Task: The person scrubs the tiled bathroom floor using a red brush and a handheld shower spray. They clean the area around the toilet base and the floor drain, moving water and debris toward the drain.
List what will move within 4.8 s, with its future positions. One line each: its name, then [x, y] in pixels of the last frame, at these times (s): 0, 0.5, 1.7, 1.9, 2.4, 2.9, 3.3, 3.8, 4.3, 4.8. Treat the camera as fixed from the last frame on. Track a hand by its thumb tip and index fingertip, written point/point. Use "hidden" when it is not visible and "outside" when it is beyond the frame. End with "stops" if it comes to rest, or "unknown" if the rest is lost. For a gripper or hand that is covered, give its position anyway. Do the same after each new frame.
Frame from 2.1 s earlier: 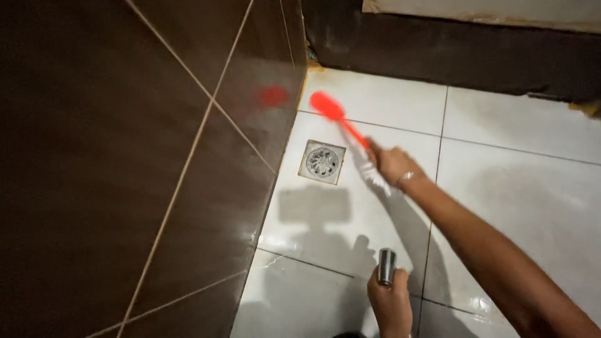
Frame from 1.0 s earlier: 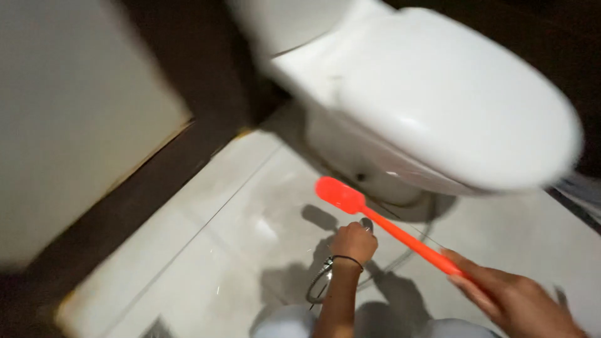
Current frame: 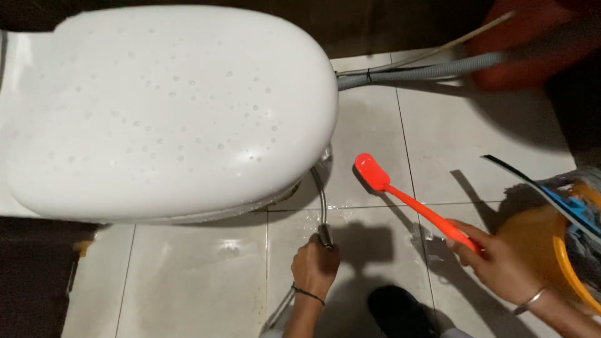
red long-handled scrub brush: [409, 201] [369, 219] [376, 178] [376, 179] [375, 181] [378, 182] [378, 188] [385, 178] [403, 176] [466, 178]
chrome handheld sprayer with metal hose: [325, 237] [310, 234] [311, 233] [307, 229] [309, 227] [306, 223] [305, 223] [301, 218] [325, 218] [373, 230]
left hand: [328, 243]/[326, 250] [315, 241]/[306, 243] [319, 241]/[315, 246] [315, 238]/[311, 242] [318, 235]/[314, 240] [318, 228]/[314, 236] [314, 225]/[310, 233] [313, 223]/[309, 232] [337, 226]/[333, 233] [378, 242]/[378, 240]
right hand: [454, 248]/[450, 224] [416, 265]/[399, 235] [425, 224]/[402, 202] [426, 226]/[403, 204] [420, 229]/[403, 206] [420, 230]/[406, 207] [409, 222]/[400, 202] [416, 215]/[409, 191] [430, 217]/[424, 193] [479, 219]/[479, 201]

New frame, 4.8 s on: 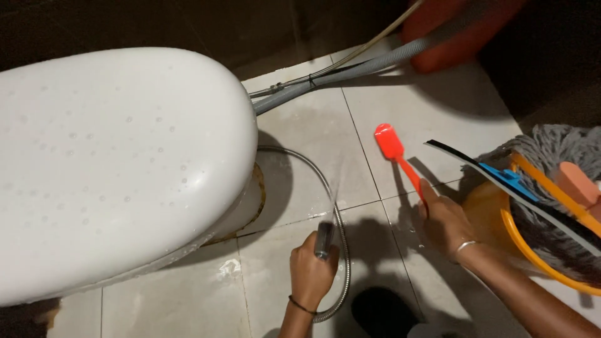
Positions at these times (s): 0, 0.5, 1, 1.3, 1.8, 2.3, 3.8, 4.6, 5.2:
red long-handled scrub brush: [406, 167] [361, 133] [453, 184] [449, 188] [449, 194] [445, 202] [441, 201] [444, 193] [347, 142]
chrome handheld sprayer with metal hose: [323, 239] [330, 250] [361, 239] [386, 249] [401, 253] [409, 252] [397, 247] [393, 246] [351, 237]
left hand: [330, 250]/[329, 248] [339, 260]/[336, 247] [370, 248]/[361, 245] [394, 260]/[389, 254] [411, 264]/[407, 250] [417, 264]/[411, 254] [404, 257]/[393, 248] [399, 254]/[390, 252] [354, 242]/[341, 240]
right hand: [424, 205]/[423, 187] [376, 149]/[378, 142] [464, 225]/[472, 198] [458, 240]/[469, 208] [451, 253]/[464, 218] [454, 264]/[461, 230] [452, 262]/[456, 229] [461, 245]/[468, 219] [365, 163]/[368, 149]

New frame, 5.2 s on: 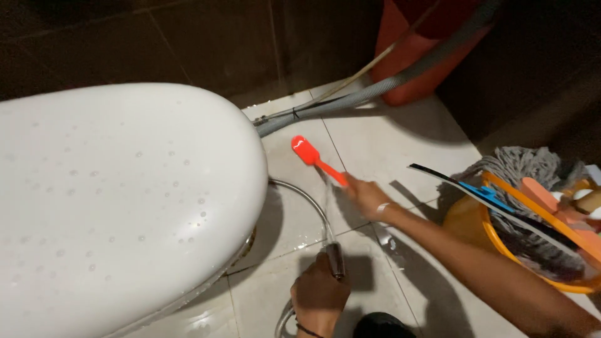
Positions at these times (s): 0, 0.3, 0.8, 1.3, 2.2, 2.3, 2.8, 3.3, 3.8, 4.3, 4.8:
red long-handled scrub brush: [324, 166] [386, 169] [359, 169] [347, 146] [340, 156] [341, 163] [440, 227] [386, 175] [391, 175] [393, 170] [302, 193]
chrome handheld sprayer with metal hose: [335, 260] [334, 256] [340, 258] [348, 263] [354, 266] [357, 264] [368, 263] [382, 275] [377, 266] [356, 259] [319, 262]
left hand: [339, 265]/[325, 264] [338, 265]/[328, 261] [345, 267]/[340, 260] [351, 271]/[343, 270] [360, 277]/[352, 276] [363, 273]/[351, 268] [377, 262]/[364, 275] [389, 288]/[376, 282] [385, 276]/[373, 255] [361, 271]/[354, 267] [331, 276]/[315, 275]
right hand: [343, 186]/[344, 172] [409, 190]/[404, 181] [381, 188]/[380, 181] [362, 163]/[365, 167] [347, 169]/[340, 174] [349, 176]/[340, 181] [475, 289]/[470, 254] [409, 204]/[406, 188] [395, 212]/[399, 192] [409, 193]/[409, 180] [310, 216]/[305, 201]

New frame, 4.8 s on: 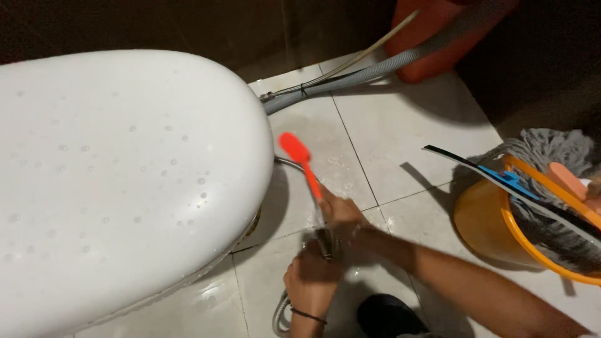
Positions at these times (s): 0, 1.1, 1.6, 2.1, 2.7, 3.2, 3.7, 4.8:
red long-handled scrub brush: [309, 174] [312, 189] [323, 148] [396, 177] [436, 204] [419, 169] [339, 136] [366, 136]
chrome handheld sprayer with metal hose: [326, 243] [303, 240] [312, 245] [345, 243] [381, 236] [373, 236] [354, 234] [325, 232]
left hand: [338, 257]/[322, 255] [307, 252]/[301, 248] [323, 250]/[315, 244] [353, 251]/[345, 243] [388, 237]/[374, 237] [378, 242]/[367, 235] [361, 238]/[351, 241] [331, 234]/[326, 245]
right hand: [317, 197]/[312, 182] [339, 207]/[325, 195] [333, 165]/[327, 145] [409, 194]/[404, 182] [450, 242]/[453, 217] [431, 199]/[432, 182] [356, 157]/[355, 151] [390, 155]/[392, 146]

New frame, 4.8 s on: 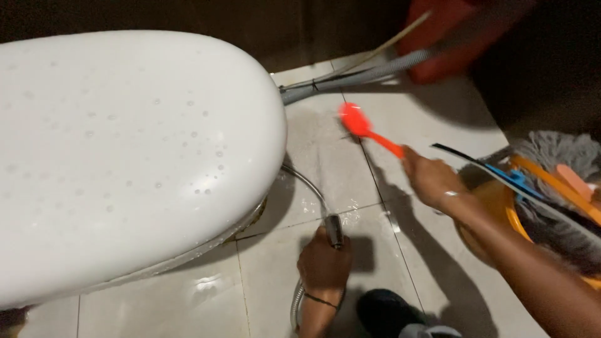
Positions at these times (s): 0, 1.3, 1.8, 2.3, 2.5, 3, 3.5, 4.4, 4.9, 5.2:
red long-handled scrub brush: [380, 140] [382, 217] [413, 218] [438, 228] [440, 264] outside outside outside outside outside
chrome handheld sprayer with metal hose: [334, 231] [352, 242] [374, 256] [396, 283] [402, 302] outside outside outside outside outside
left hand: [340, 234]/[335, 244] [356, 254]/[345, 256] [380, 269]/[372, 258] [399, 294]/[392, 279] [404, 319]/[391, 308] outside outside outside outside outside
right hand: [404, 160]/[405, 151] [401, 266]/[401, 247] [439, 262]/[425, 264] [441, 270]/[445, 260] [463, 302]/[462, 283] outside outside outside outside outside

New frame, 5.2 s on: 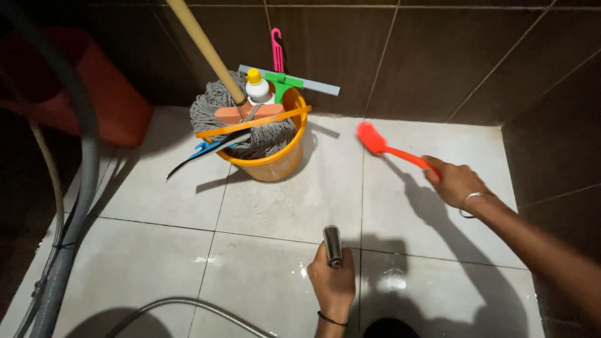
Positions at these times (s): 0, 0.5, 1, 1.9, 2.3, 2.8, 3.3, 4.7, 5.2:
red long-handled scrub brush: [400, 154] [320, 140] [406, 181] [404, 180] [400, 184] [381, 180] [456, 196] [418, 191] [436, 241]
chrome handheld sprayer with metal hose: [332, 246] [333, 249] [401, 252] [430, 242] [419, 239] [401, 235] [411, 237] stops
left hand: [344, 253]/[344, 262] [344, 258]/[344, 262] [404, 268]/[397, 267] [435, 247]/[424, 256] [425, 245]/[418, 251] [408, 244]/[399, 250] [418, 250]/[408, 249] [417, 248]/[406, 251] [416, 241]/[408, 248]
right hand: [427, 170]/[425, 162] [342, 155]/[339, 144] [425, 206]/[424, 191] [422, 197]/[412, 188] [423, 206]/[417, 195] [417, 205]/[414, 184] [485, 225]/[480, 210] [451, 226]/[447, 199] [473, 272]/[470, 293]

